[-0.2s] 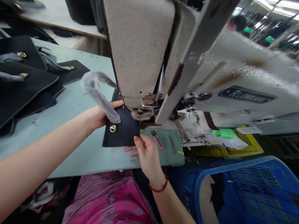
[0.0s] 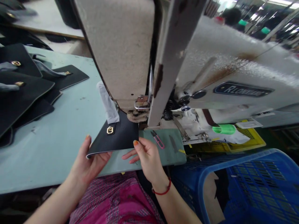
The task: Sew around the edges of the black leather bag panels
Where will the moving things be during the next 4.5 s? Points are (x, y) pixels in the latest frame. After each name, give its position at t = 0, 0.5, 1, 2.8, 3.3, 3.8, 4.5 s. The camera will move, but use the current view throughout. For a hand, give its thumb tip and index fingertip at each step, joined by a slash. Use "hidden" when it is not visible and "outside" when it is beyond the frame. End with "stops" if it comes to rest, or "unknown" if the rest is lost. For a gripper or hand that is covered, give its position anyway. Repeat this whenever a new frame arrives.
black leather bag panel with wrapped handle: (121, 132) (121, 132) (120, 132) hidden hidden (105, 139) (104, 136)
left hand: (95, 129)/(108, 129) (128, 139)/(131, 140) (128, 141)/(124, 155) unknown
right hand: (134, 139)/(127, 141) (135, 148)/(129, 150) (135, 141)/(134, 153) (132, 150)/(130, 158) (133, 152)/(131, 159) (144, 134)/(140, 140) (134, 132)/(142, 144)

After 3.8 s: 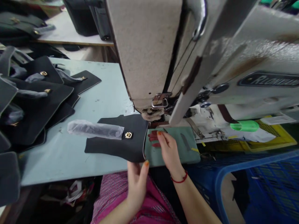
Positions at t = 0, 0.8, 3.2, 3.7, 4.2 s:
black leather bag panel with wrapped handle: (119, 138) (119, 135) (114, 127) (103, 126) hidden
left hand: (140, 159)/(135, 146) (134, 149)/(135, 120) unknown
right hand: (156, 133)/(152, 139) (147, 131)/(154, 143) (146, 121)/(142, 133) (145, 121)/(142, 132) (147, 143)/(143, 152)

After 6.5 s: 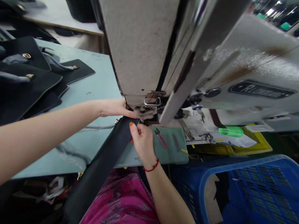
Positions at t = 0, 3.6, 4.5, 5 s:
black leather bag panel with wrapped handle: (104, 163) (76, 178) (111, 86) (111, 86)
left hand: (136, 117)/(138, 114) (75, 159)/(74, 128) unknown
right hand: (131, 124)/(134, 138) (97, 160)/(107, 152) (107, 164)/(113, 157) (112, 172)/(113, 157)

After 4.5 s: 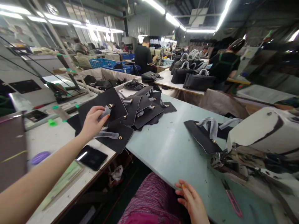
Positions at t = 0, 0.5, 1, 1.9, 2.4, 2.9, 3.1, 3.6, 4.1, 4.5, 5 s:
black leather bag panel with wrapped handle: (102, 110) (185, 184) (193, 164) (205, 148) (204, 148) (208, 151) (203, 151) (205, 149) (203, 150) (200, 146) (198, 139)
left hand: (108, 115)/(106, 116) (171, 191)/(174, 194) (179, 215)/(184, 197) (200, 157)/(188, 143) (205, 150)/(194, 136) unknown
right hand: (184, 183)/(180, 181) (206, 191)/(198, 181) (206, 203)/(198, 185) (219, 172)/(207, 180) (221, 162)/(208, 168) (223, 163)/(210, 169) (222, 163)/(210, 169) (221, 163)/(210, 169) (219, 162)/(207, 169) (216, 159)/(205, 164) (215, 159)/(204, 165)

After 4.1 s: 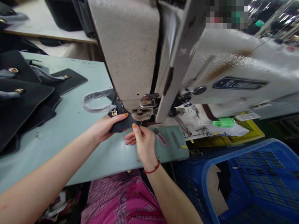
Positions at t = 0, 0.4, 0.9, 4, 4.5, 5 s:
black leather bag panel with wrapped handle: (122, 117) (119, 114) (114, 107) (106, 135) (98, 132) (91, 143)
right hand: (135, 123)/(128, 137) (133, 121)/(125, 133) (133, 121)/(125, 134) (162, 141)/(161, 137) (138, 133)/(143, 143) (139, 133)/(146, 144)

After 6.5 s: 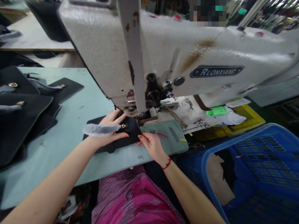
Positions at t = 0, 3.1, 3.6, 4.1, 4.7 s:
black leather bag panel with wrapped handle: (114, 134) (94, 141) (90, 132) (103, 129) (104, 129)
right hand: (139, 136)/(139, 143) (135, 129)/(136, 144) (132, 121)/(135, 134) (132, 118)/(133, 131) (135, 122)/(135, 132)

